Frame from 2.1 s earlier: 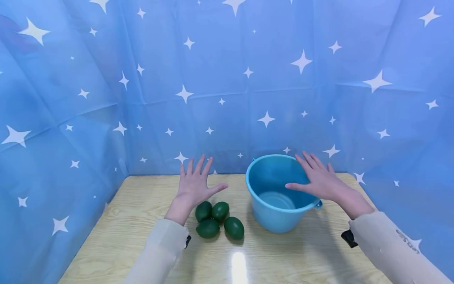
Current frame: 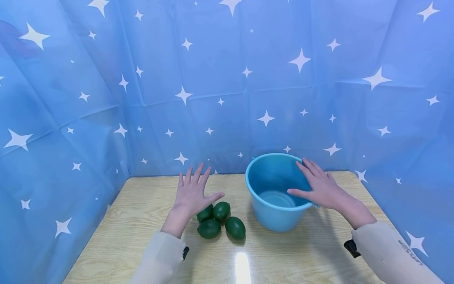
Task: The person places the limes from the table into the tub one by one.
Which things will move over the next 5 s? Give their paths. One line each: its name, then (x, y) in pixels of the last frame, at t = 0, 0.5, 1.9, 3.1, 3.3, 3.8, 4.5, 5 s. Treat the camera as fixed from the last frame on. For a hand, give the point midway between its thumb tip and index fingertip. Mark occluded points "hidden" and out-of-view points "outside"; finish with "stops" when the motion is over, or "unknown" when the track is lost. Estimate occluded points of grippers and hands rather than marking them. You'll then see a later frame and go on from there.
left hand: (222, 181) (221, 186) (233, 204) (247, 224) (247, 225) (248, 227) (247, 229) (245, 230)

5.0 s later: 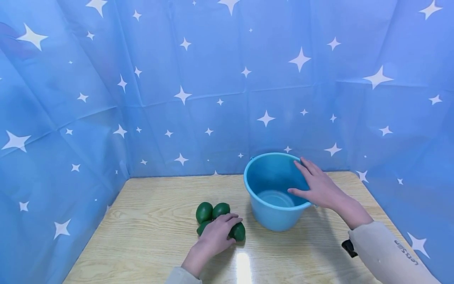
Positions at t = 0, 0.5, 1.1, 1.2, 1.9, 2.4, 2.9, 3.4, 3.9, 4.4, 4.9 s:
green lime: (237, 232) (237, 232) (237, 232) (237, 232) (239, 232) (238, 231) (237, 229) (236, 227) (235, 224) (234, 221) (233, 219)
left hand: (245, 231) (244, 231) (244, 231) (244, 231) (245, 231) (245, 230) (244, 229) (243, 226) (242, 223) (241, 220) (240, 219)

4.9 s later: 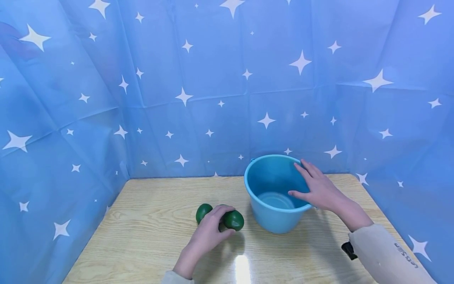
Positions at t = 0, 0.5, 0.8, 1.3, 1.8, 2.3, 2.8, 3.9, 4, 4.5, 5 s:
green lime: (233, 220) (233, 218) (233, 217) (233, 215) (233, 212) (234, 209) (235, 205) (237, 199) (237, 198) (240, 194) (243, 192)
left hand: (241, 220) (240, 218) (239, 217) (239, 215) (240, 212) (240, 209) (242, 205) (243, 198) (243, 197) (246, 194) (250, 193)

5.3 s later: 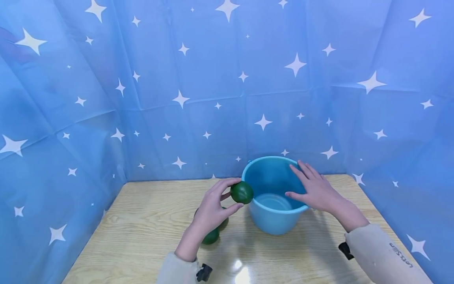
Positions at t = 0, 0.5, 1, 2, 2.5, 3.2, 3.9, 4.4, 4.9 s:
green lime: (242, 192) (245, 191) (249, 189) (255, 188) (259, 187) (264, 185) (266, 185) stops
left hand: (248, 193) (251, 191) (255, 190) (260, 188) (265, 187) (270, 185) (273, 184) (274, 184) unknown

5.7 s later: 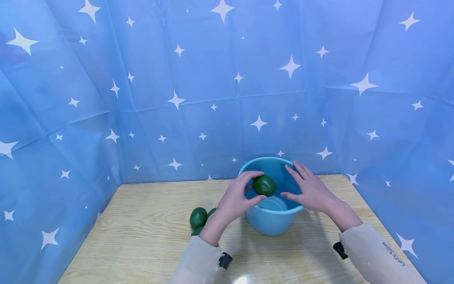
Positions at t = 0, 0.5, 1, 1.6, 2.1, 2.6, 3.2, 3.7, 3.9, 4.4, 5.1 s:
green lime: (265, 186) (266, 186) (266, 186) (267, 187) (268, 188) (272, 202) stops

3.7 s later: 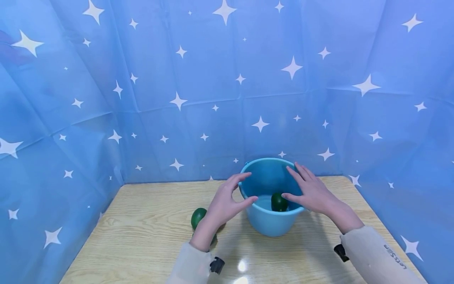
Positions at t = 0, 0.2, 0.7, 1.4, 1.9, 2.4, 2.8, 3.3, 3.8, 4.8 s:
left hand: (260, 185) (257, 186) (251, 188) (244, 194) (237, 203) (231, 211) (225, 218) (220, 224) (216, 227) (216, 234)

